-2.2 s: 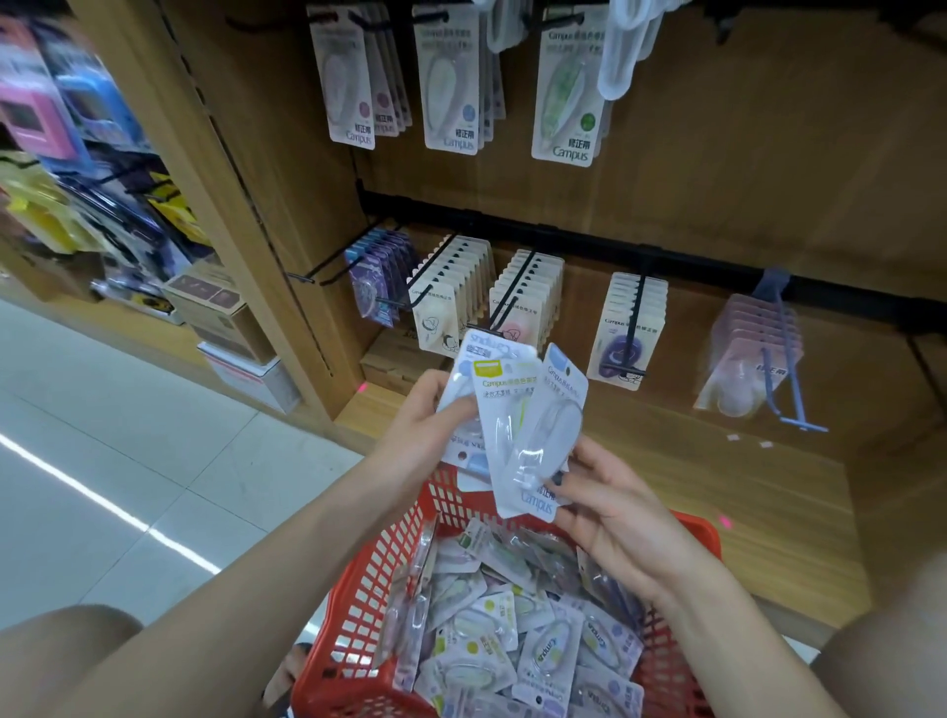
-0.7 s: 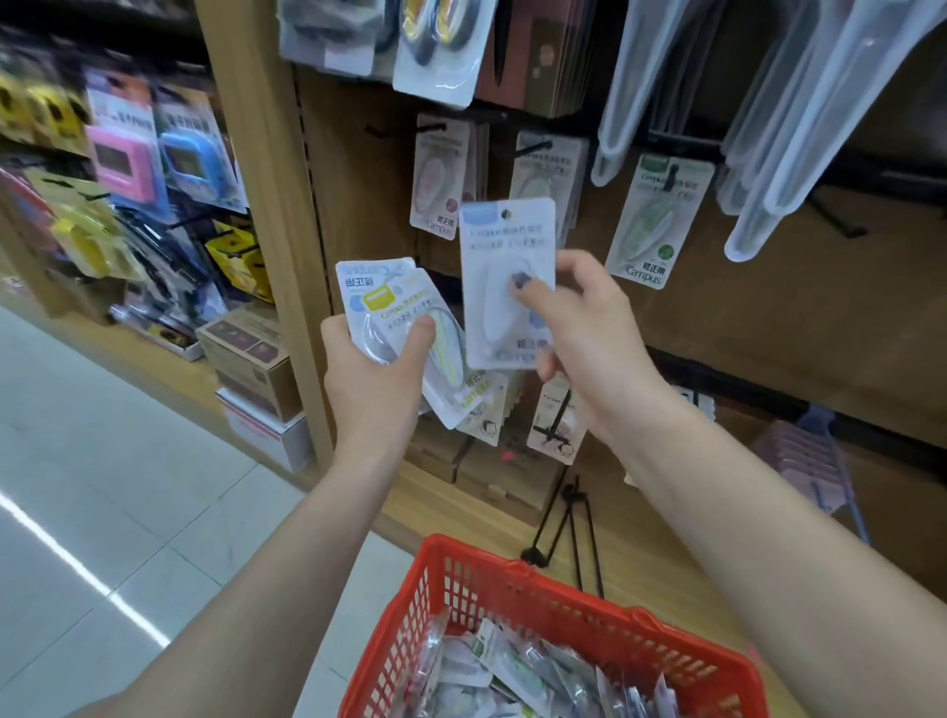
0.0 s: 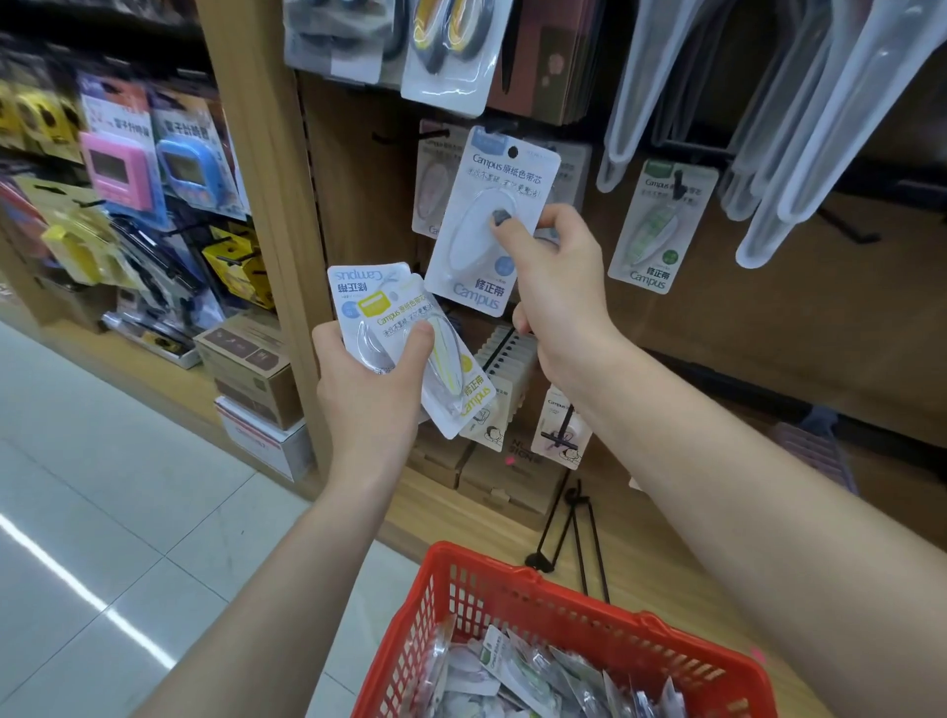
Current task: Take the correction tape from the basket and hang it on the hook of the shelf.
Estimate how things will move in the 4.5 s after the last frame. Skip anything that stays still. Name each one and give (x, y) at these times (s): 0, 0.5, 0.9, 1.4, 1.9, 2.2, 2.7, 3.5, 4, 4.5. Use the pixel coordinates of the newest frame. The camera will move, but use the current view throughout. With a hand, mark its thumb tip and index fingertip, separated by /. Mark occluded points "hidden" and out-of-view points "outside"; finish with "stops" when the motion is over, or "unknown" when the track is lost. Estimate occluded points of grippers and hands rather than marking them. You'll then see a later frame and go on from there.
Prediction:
blue-label correction tape pack: (493, 222) (490, 230) (528, 200) (547, 204) stops
blue-label correction tape pack: (363, 317) (369, 312) (407, 306) (477, 312) (589, 360) (644, 389) (611, 367) (617, 374) (580, 392) (508, 247)
blue-label correction tape pack: hidden hidden hidden hidden hidden hidden hidden hidden (468, 344) (426, 321)
yellow-label correction tape pack: (429, 355) (434, 357) (469, 356) (515, 379) (574, 427) (604, 446) (575, 443) (520, 398) (474, 378) (440, 356)
left hand: (422, 322)/(380, 327) (430, 324)/(387, 329) (458, 319)/(424, 319) (505, 340)/(475, 335) (587, 389)/(557, 373) (628, 418)/(605, 395) (594, 436)/(559, 390) (526, 373)/(512, 354) (475, 343)/(456, 331) (441, 321)/(418, 315)
right hand: (505, 222)/(514, 234) (504, 217)/(511, 237) (538, 187)/(553, 209) (547, 293)/(522, 335) (585, 467)/(585, 437) (605, 481)/(609, 440) (611, 350)/(596, 349) (637, 399)/(621, 332) (583, 401)/(578, 376) (496, 273)/(520, 253)

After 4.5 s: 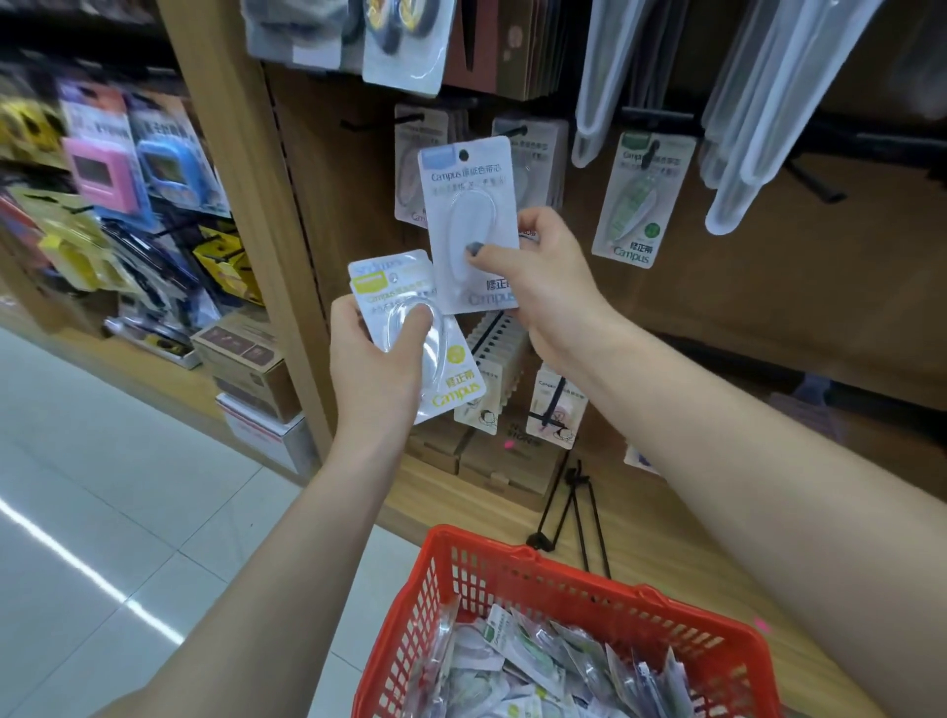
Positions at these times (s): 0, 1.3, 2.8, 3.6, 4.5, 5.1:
blue-label correction tape pack: (471, 225) (512, 189) (529, 187) stops
blue-label correction tape pack: (402, 305) (434, 302) (567, 481) (471, 223) (482, 209) (490, 210)
yellow-label correction tape pack: (419, 339) (452, 339) (655, 413) (845, 290) stops
left hand: (417, 305)/(395, 300) (453, 305)/(429, 297) (548, 465)/(539, 431) (452, 224)/(438, 219) (465, 205)/(456, 201) (475, 218)/(458, 209)
right hand: (470, 254)/(493, 232) (494, 207)/(521, 227) (644, 434)/(628, 400) (792, 320)/(798, 298) (793, 309)/(805, 293) (796, 305)/(811, 290)

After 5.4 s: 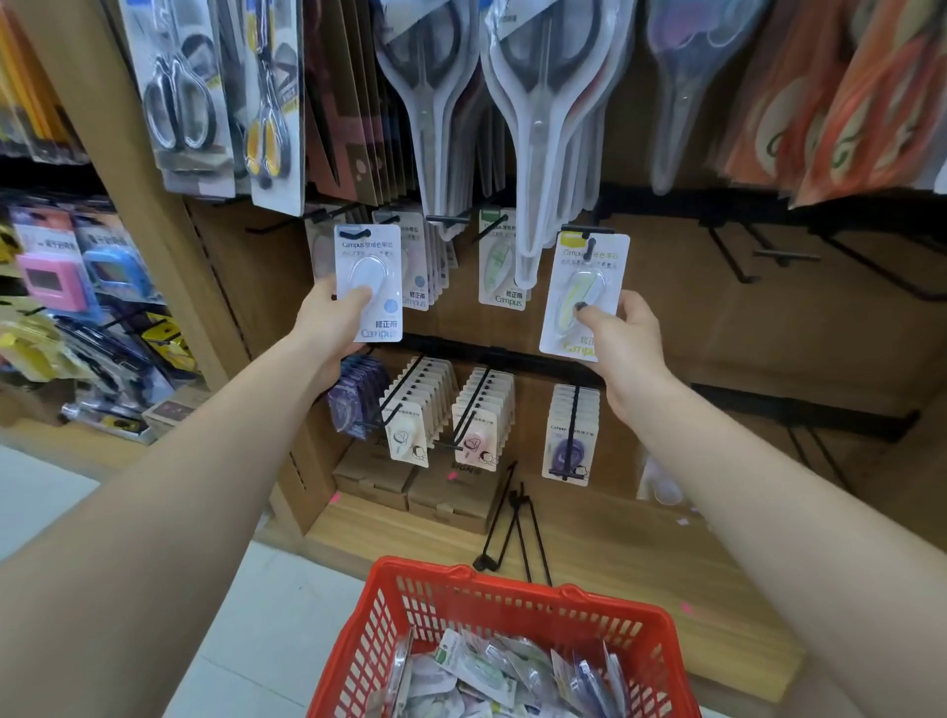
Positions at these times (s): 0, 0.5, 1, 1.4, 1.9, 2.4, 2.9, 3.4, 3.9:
blue-label correction tape pack: (368, 281) (395, 260) stops
yellow-label correction tape pack: (583, 295) (589, 266) (596, 260) stops
left hand: (364, 291)/(357, 276) (394, 269)/(365, 251) (411, 386)/(384, 368) (476, 672)/(472, 660) outside/(449, 710) outside/(465, 695) outside outside outside
right hand: (579, 309)/(584, 294) (587, 277)/(594, 266) (588, 385)/(617, 361) (551, 661)/(555, 650) outside outside outside outside outside

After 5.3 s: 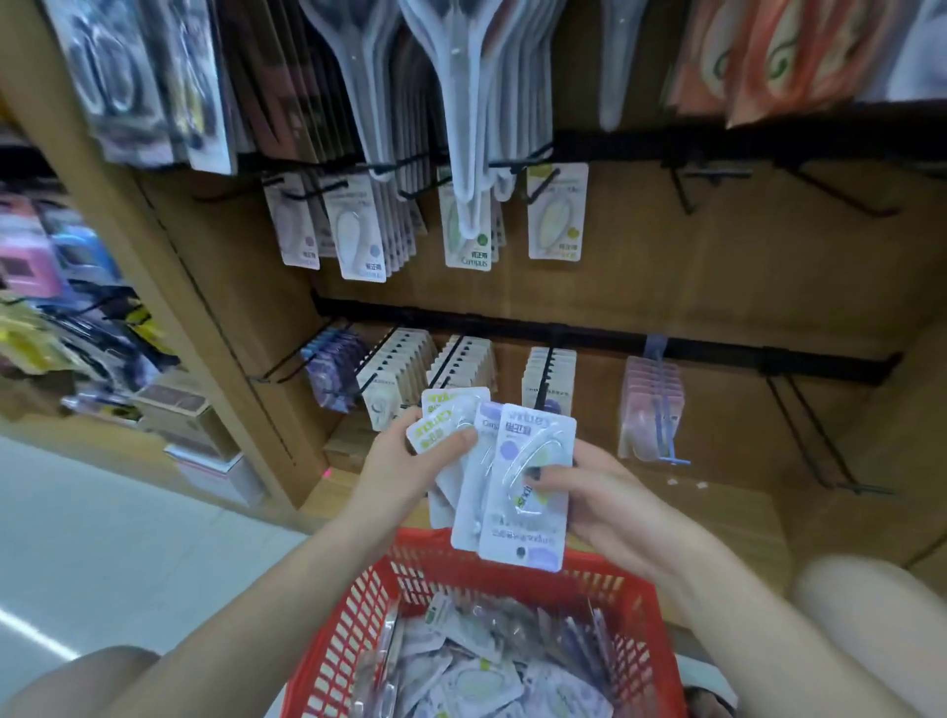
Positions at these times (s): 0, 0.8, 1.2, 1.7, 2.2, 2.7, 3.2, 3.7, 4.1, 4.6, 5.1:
yellow-label correction tape pack: (444, 432) (416, 413) (423, 387) (445, 385) (489, 340) (513, 330) (519, 263) (528, 264) (547, 235) (554, 219) (568, 206)
yellow-label correction tape pack: (456, 406) (429, 379) (444, 354) (495, 408) (568, 350) (556, 317) (599, 301) (600, 293) (612, 282) (602, 274) (556, 335)
purple-label correction tape pack: (528, 487) (491, 459) (480, 461) (549, 451) (618, 402) (609, 369) (647, 353) (649, 346) (654, 330) (653, 323) (645, 359)
purple-label correction tape pack: (476, 477) (442, 454) (435, 469) (508, 441) (576, 385) (563, 354) (602, 338) (604, 332) (612, 317) (611, 311) (596, 364)
left hand: (472, 431)/(460, 421) (458, 408)/(453, 388) (462, 389)/(449, 371) (434, 378)/(431, 383) (469, 380)/(464, 350) (516, 364)/(497, 349) (507, 310)/(505, 266) (514, 296)/(516, 262) (538, 258)/(529, 242) (539, 246)/(517, 260) (547, 285)/(583, 308)
right hand: (524, 484)/(506, 442) (498, 458)/(491, 418) (481, 462)/(470, 430) (548, 458)/(527, 428) (622, 403)/(581, 370) (610, 372)/(576, 343) (654, 353)/(615, 324) (653, 348)/(615, 319) (654, 331)/(625, 304) (654, 323)/(626, 306) (644, 367)/(604, 331)

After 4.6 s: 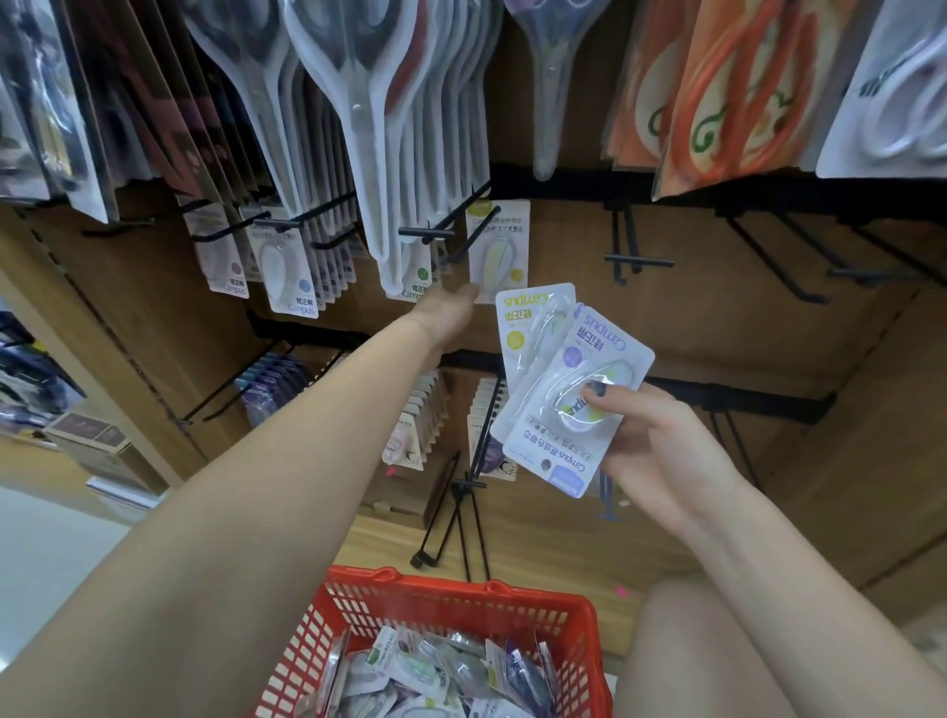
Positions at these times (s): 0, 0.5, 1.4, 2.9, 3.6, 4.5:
yellow-label correction tape pack: (533, 336) (482, 405) (485, 452) (454, 435) (467, 427) (472, 415)
purple-label correction tape pack: (579, 401) (567, 451) (602, 453) (562, 484) (628, 420) (611, 293)
purple-label correction tape pack: (539, 382) (518, 444) (525, 428) (492, 398) (486, 385) (470, 376)
left hand: (480, 285)/(461, 293) (472, 353)/(512, 374) (485, 411)/(501, 419) (445, 366)/(438, 386) (445, 357)/(447, 373) (423, 350)/(429, 364)
right hand: (582, 396)/(560, 366) (569, 447)/(534, 398) (597, 434)/(580, 391) (571, 470)/(586, 473) (633, 423)/(648, 409) (609, 296)/(613, 305)

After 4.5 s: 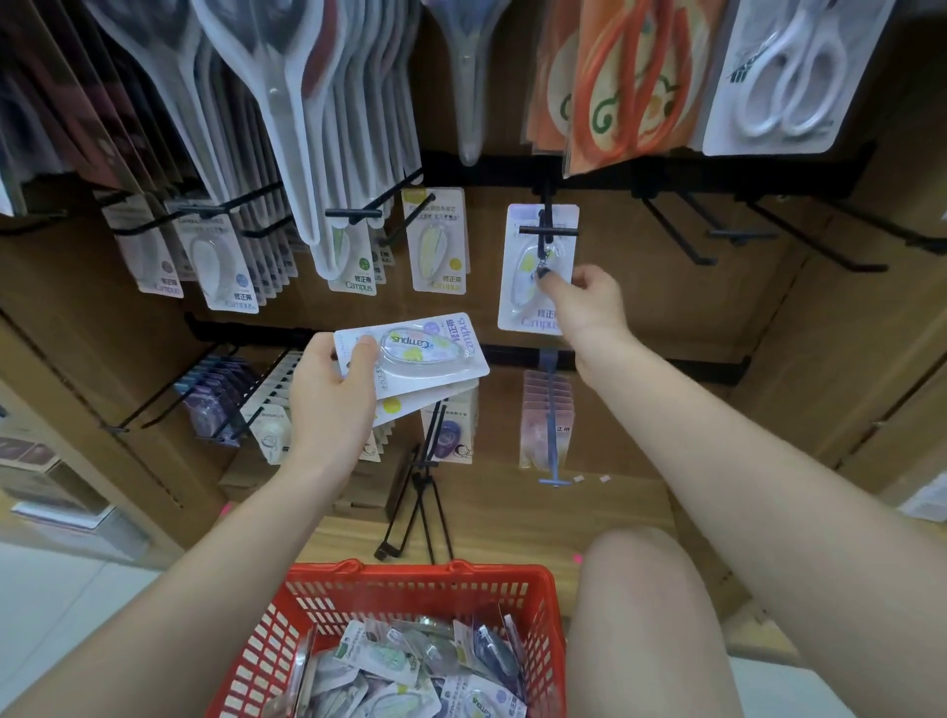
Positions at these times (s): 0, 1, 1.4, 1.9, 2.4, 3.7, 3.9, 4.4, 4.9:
yellow-label correction tape pack: (417, 394) (432, 366) (416, 358) (400, 369) (406, 361) (394, 331) (383, 319) (396, 301) (418, 281)
purple-label correction tape pack: (539, 269) (526, 235) stops
purple-label correction tape pack: (413, 357) (455, 360) (473, 362) (514, 357) (490, 376) (550, 350) (546, 343) (547, 332) (541, 319)
left hand: (364, 333)/(372, 347) (409, 346)/(402, 360) (436, 374)/(404, 357) (412, 362)/(378, 329) (422, 347)/(404, 343) (376, 380)/(362, 328) (368, 365)/(353, 317) (386, 328)/(368, 298) (408, 309)/(405, 285)
right hand: (541, 274)/(546, 283) (489, 355)/(498, 358) (513, 372)/(520, 364) (531, 374)/(539, 353) (498, 412)/(523, 377) (550, 382)/(555, 343) (545, 366)/(550, 333) (541, 357)/(552, 336) (541, 335)/(547, 310)

